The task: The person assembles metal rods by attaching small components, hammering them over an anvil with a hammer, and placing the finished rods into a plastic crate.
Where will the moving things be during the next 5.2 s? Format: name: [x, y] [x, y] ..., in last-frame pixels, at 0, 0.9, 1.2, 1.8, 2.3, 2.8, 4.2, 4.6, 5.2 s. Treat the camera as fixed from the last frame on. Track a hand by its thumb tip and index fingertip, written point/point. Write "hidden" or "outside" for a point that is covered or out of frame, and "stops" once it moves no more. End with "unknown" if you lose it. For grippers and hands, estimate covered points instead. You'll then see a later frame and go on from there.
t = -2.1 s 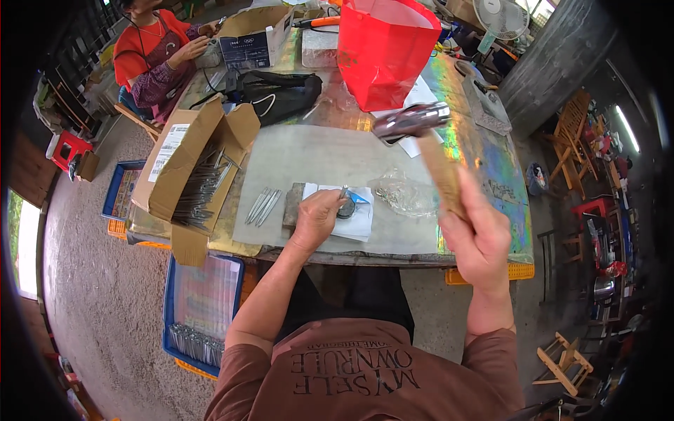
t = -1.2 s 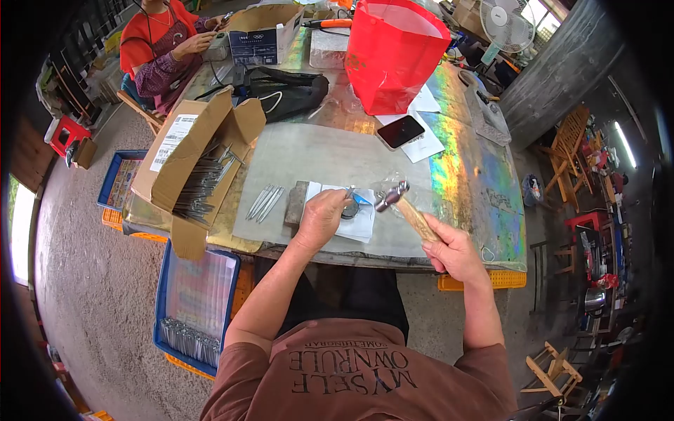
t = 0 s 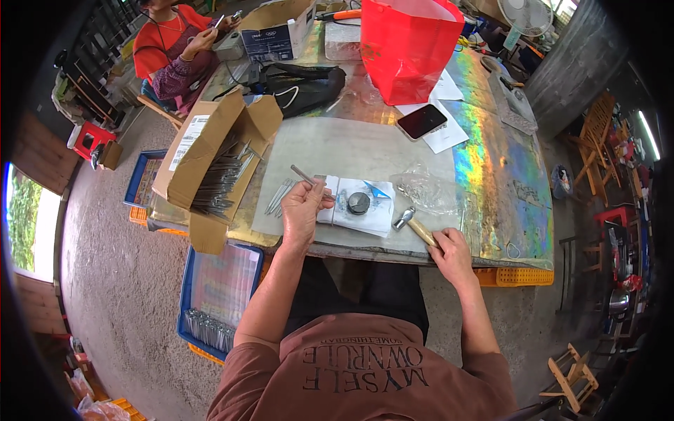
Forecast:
thin metal rod: [310, 181] [282, 190] hidden hidden hidden hidden hidden hidden hidden
thin metal rod: hidden hidden hidden [244, 150] [352, 228] [391, 259] [363, 235] stops
left hand: [320, 182]/[324, 184] [281, 193]/[275, 192] [264, 162]/[263, 162] [245, 154]/[244, 150] [319, 224]/[321, 219] [379, 264]/[382, 256] [371, 246]/[372, 241] [368, 237]/[370, 236] [371, 241]/[372, 240]
right hand: [434, 247]/[436, 234] [439, 244]/[440, 233] [438, 246]/[438, 237] [435, 248]/[434, 240] [393, 249]/[390, 238] [411, 254]/[411, 255] [406, 240]/[402, 236] [386, 254]/[387, 246] [385, 254]/[390, 246]

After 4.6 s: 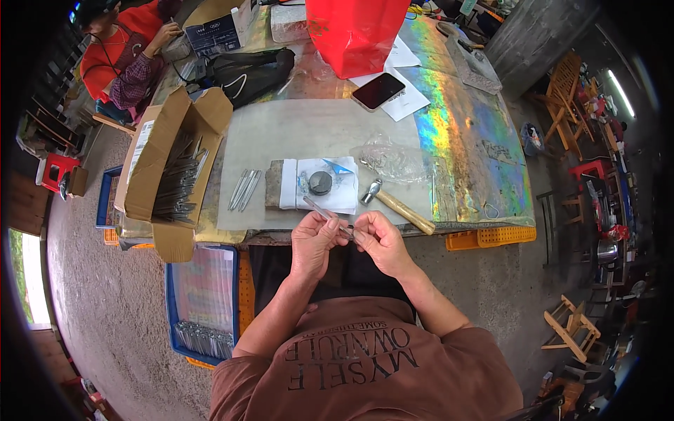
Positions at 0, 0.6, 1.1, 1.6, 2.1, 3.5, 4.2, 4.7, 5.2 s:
ball-peen hammer with wooden handle: [399, 208] [399, 208] [390, 203] [391, 205] [396, 211] [375, 168] [396, 208] stops
thin metal rod: [327, 217] [330, 219] [301, 202] [292, 171] [304, 172] [320, 173] [261, 166] [243, 183] hidden
left hand: [334, 218]/[336, 216] [338, 222]/[339, 220] [313, 203]/[316, 203] [303, 171]/[304, 171] [311, 175]/[309, 175] [323, 178]/[316, 178] [266, 177]/[263, 172] [245, 194]/[238, 195] [233, 186]/[229, 189]
right hand: [357, 233]/[356, 224] [355, 233]/[359, 224] [394, 212]/[396, 208] [405, 220]/[412, 211] [402, 227]/[403, 223] [399, 200]/[391, 160] [409, 216]/[400, 208] [413, 212]/[415, 203] [419, 209]/[418, 203]

